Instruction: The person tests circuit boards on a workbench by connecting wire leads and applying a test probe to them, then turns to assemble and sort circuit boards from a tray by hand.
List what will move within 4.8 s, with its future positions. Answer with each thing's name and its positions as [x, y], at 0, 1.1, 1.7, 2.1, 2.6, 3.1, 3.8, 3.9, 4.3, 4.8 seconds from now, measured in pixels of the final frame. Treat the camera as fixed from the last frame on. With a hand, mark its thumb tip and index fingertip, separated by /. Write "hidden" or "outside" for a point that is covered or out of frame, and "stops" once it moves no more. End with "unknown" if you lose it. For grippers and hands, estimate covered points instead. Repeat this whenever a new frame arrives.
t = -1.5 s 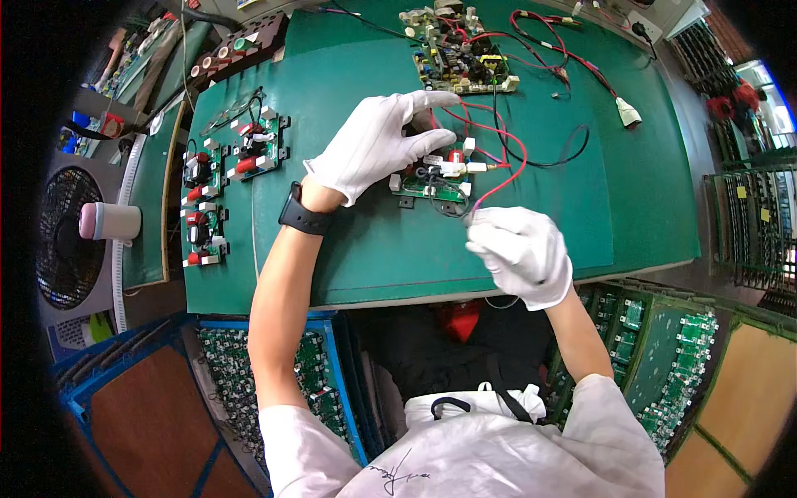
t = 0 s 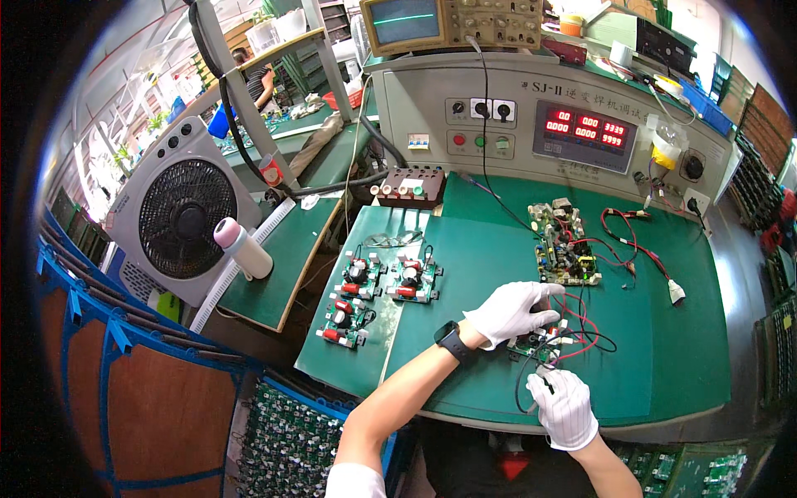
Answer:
gray test probe with red lead: [543, 376] [533, 381] [527, 376] [558, 372] [674, 323] [666, 341] stops
left hand: [554, 318]/[561, 288] [556, 314]/[560, 285] [554, 317]/[562, 285] [563, 304]/[567, 261] [648, 365]/[664, 339] [543, 330]/[538, 312] [541, 329]/[541, 309] [543, 329]/[542, 308] [535, 321]/[536, 300] [529, 332]/[538, 310]
right hand: [533, 391]/[533, 378] [528, 397]/[519, 378] [530, 392]/[518, 380] [555, 394]/[557, 385] [665, 324]/[664, 318] [593, 351]/[601, 330] [556, 341]/[558, 333] [557, 344]/[558, 335] [571, 343]/[575, 333] [564, 373]/[576, 350]

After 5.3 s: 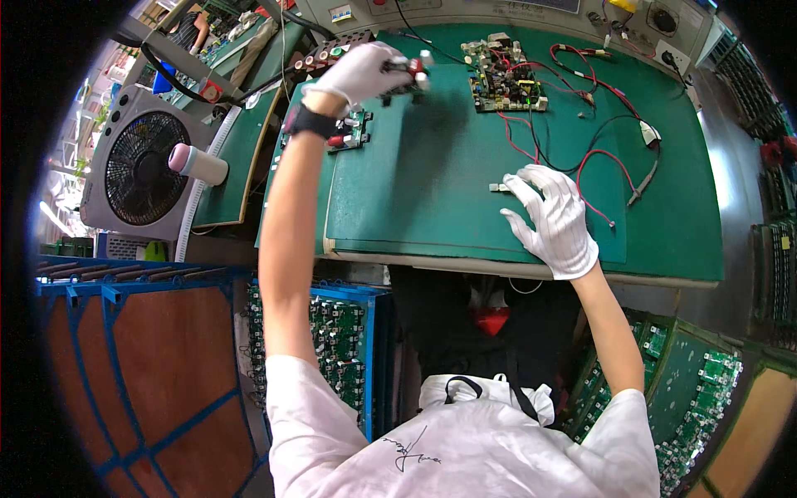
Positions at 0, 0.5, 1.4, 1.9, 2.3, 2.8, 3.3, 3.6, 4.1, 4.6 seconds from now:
green circuit board with red capacitors: [403, 77] [381, 74] stops
green circuit board with red capacitors: hidden hidden hidden [688, 436] [703, 432] [650, 299] [461, 165] [457, 161] [458, 156] [467, 158]
red wire lead with white connector: [498, 188] [501, 187] [501, 187] [501, 187] [501, 187] [501, 187] [501, 187] [501, 187] [505, 152] [489, 169]
left hand: [408, 77]/[399, 69] [387, 75]/[378, 61] [436, 102]/[430, 87] [434, 102]/[431, 87] [441, 95]/[449, 80] [643, 254]/[654, 268] [451, 139]/[465, 138] [449, 134]/[461, 135] [465, 171]/[458, 152] [466, 174]/[465, 169]
right hand: [510, 210]/[512, 178] [509, 209]/[512, 181] [661, 405]/[666, 404] [687, 428]/[693, 433] [698, 437]/[702, 439] [650, 315]/[659, 314] [568, 260]/[578, 241] [544, 226]/[551, 209] [515, 161]/[521, 153] [503, 171]/[507, 164]

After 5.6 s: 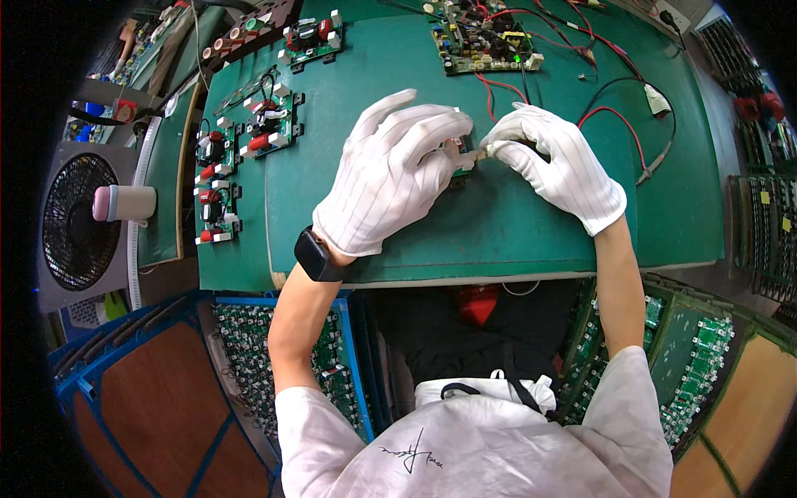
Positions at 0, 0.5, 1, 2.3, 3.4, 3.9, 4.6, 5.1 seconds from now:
gray test probe with red lead: [655, 163] [655, 163] [655, 163] [674, 159] [529, 76] [479, 66] [468, 90] [472, 90]
red wire lead with white connector: [477, 156] [480, 157] [478, 154] hidden [518, 150] stops
left hand: [446, 153]/[461, 135] [452, 151]/[462, 134] [458, 159]/[461, 155] [589, 166]/[588, 156] [441, 111]/[436, 110] [452, 123]/[437, 116] [450, 128]/[440, 116] [446, 129]/[437, 118]
right hand: [495, 154]/[496, 143] [498, 155]/[498, 144] [489, 154]/[489, 141] [685, 139]/[675, 144] [518, 71]/[513, 58] [457, 90]/[464, 77] [464, 103]/[464, 96] [464, 106]/[468, 94]

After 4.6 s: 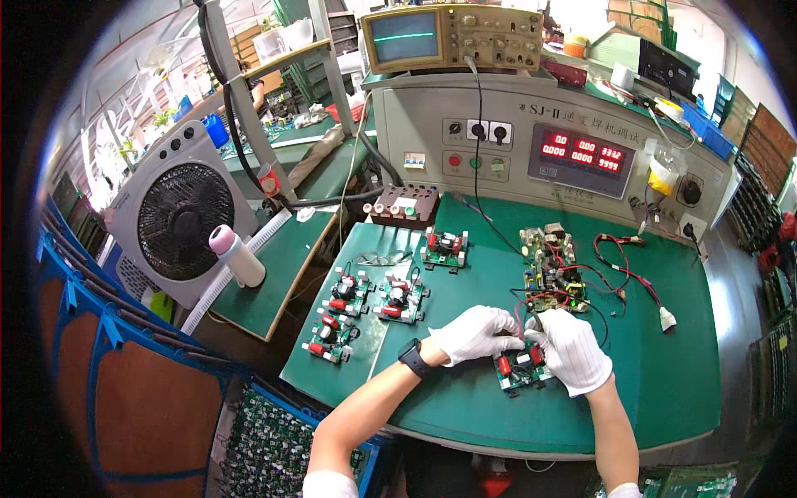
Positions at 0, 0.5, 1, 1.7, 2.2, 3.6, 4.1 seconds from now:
gray test probe with red lead: [538, 324] [541, 325] [542, 324] [543, 321] [557, 318] [536, 315] [536, 310]
right hand: [535, 335]/[536, 330] [534, 336]/[539, 329] [534, 335]/[539, 327] [538, 332]/[541, 320] [545, 326]/[548, 317] [535, 323]/[535, 315] [539, 330]/[525, 312]

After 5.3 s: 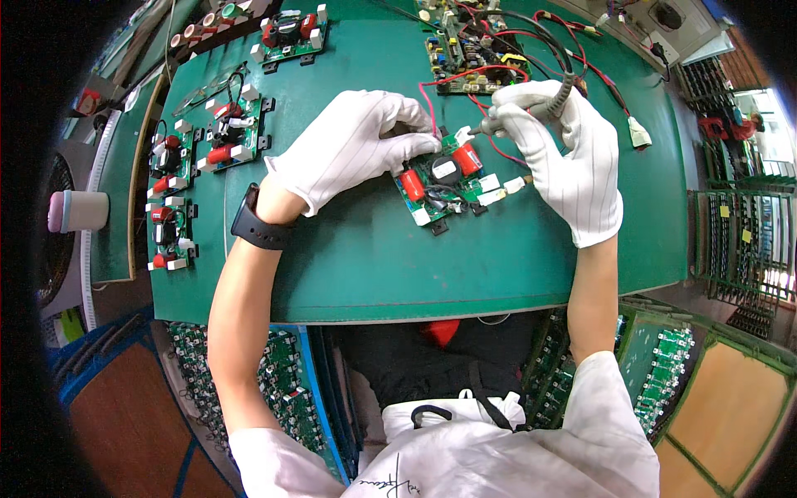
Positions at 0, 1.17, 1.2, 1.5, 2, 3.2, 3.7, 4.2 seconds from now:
gray test probe with red lead: [529, 112] [504, 123] [504, 123] [496, 132] [492, 135] [492, 131] [543, 106] [505, 107]
right hand: [503, 116]/[505, 98] [477, 143]/[477, 132] [477, 144]/[476, 133] [475, 156]/[483, 149] [475, 157]/[483, 154] [475, 151]/[480, 144] [525, 94]/[519, 83] [472, 122]/[474, 105]

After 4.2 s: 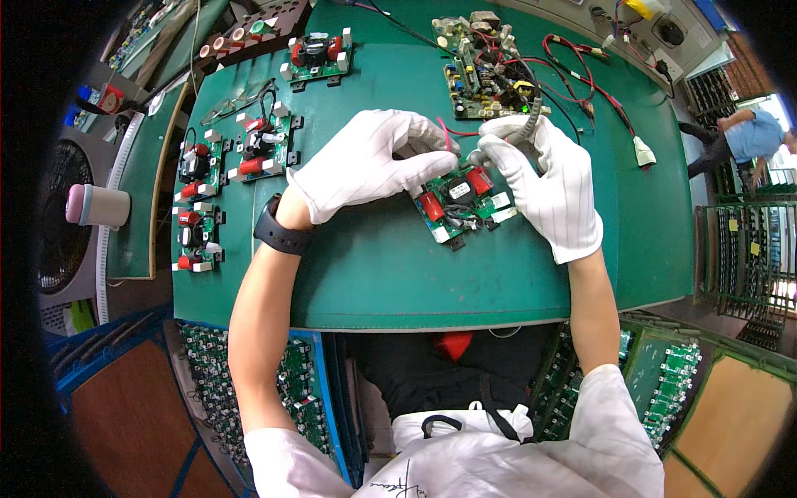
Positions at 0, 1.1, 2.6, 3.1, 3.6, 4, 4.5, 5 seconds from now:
gray test probe with red lead: [518, 136] [533, 138] [525, 161] [532, 269] [507, 266] [511, 260] [493, 273] [497, 255]
right hand: [489, 149]/[491, 134] [504, 147]/[508, 135] [491, 176]/[489, 160] [513, 276]/[519, 262] [505, 269]/[498, 256] [503, 256]/[507, 255] [494, 289]/[487, 280] [489, 278]/[484, 270]

